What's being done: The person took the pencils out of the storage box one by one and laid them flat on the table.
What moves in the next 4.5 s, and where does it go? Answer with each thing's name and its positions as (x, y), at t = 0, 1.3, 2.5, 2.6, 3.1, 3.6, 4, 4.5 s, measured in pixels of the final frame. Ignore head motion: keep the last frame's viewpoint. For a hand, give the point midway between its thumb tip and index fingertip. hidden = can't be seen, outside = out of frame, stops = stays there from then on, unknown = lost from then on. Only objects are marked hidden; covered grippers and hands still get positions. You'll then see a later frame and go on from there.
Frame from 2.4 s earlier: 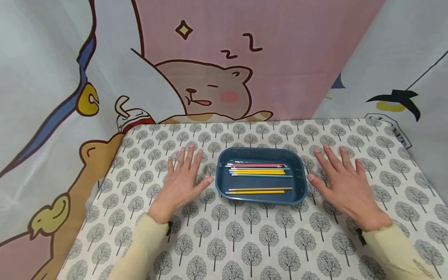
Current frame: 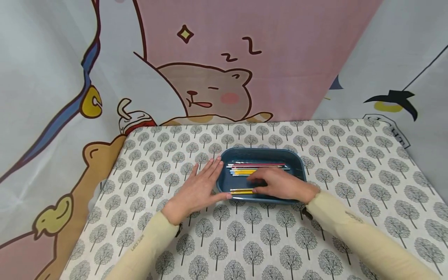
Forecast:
yellow and black pencil with white eraser: (258, 190) (258, 190) (279, 172) (285, 171) (306, 169) (323, 168) (330, 166) (337, 165)
right hand: (254, 187) (258, 192) (277, 176) (281, 175) (306, 170) (322, 169) (328, 166) (334, 165)

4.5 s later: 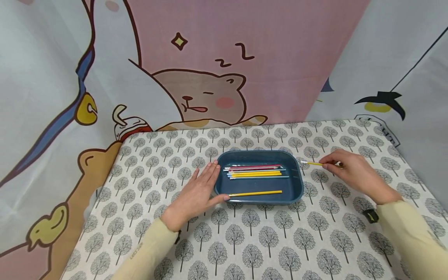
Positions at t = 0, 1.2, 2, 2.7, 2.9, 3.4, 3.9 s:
right hand: (328, 165) (323, 169) (324, 170) (325, 161) (318, 159) (283, 167) (250, 178)

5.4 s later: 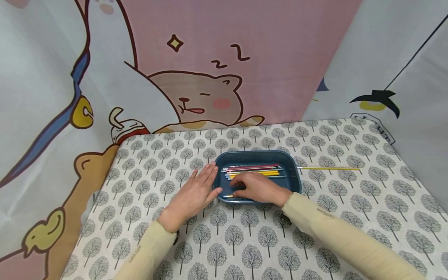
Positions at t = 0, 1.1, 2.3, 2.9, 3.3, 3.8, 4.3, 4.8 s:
yellow pencil with light blue end: (251, 194) (251, 194) (254, 188) (259, 183) (263, 179) (281, 176) (303, 169) (320, 169)
right hand: (235, 191) (241, 197) (243, 189) (247, 183) (254, 178) (271, 175) (293, 170) (311, 168)

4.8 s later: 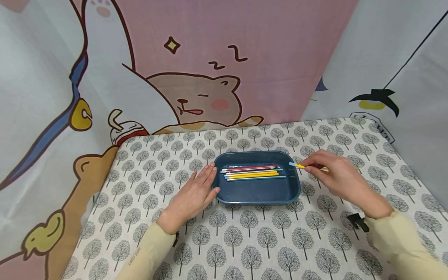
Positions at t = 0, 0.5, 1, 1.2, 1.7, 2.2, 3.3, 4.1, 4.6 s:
yellow pencil with light blue end: (318, 169) (325, 169) (329, 169) (329, 170) (329, 171) (327, 172) stops
right hand: (310, 168) (317, 169) (320, 170) (321, 170) (319, 171) (315, 172) (315, 174) (316, 175) (318, 165)

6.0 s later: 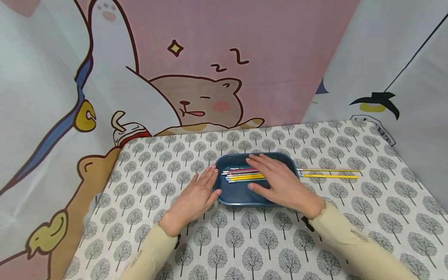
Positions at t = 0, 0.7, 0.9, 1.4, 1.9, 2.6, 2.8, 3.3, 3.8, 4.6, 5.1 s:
teal pencil with white eraser: (257, 180) (257, 180) (257, 180) (257, 180) (258, 181) (260, 187) (260, 188) (259, 189) (258, 188) (257, 183) (259, 179)
right hand: (252, 173) (243, 178) (242, 180) (241, 183) (242, 184) (245, 191) (246, 192) (250, 193) (247, 190) (246, 183) (249, 180)

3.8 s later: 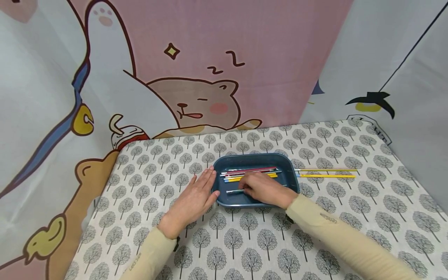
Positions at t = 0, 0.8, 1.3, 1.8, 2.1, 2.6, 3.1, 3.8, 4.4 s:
teal pencil with white eraser: (256, 188) (255, 183) (257, 180) (262, 176) (269, 173) (291, 168) (310, 169) (327, 175) (329, 179)
right hand: (245, 190) (245, 184) (247, 181) (253, 176) (263, 172) (287, 168) (306, 168) (324, 175) (325, 179)

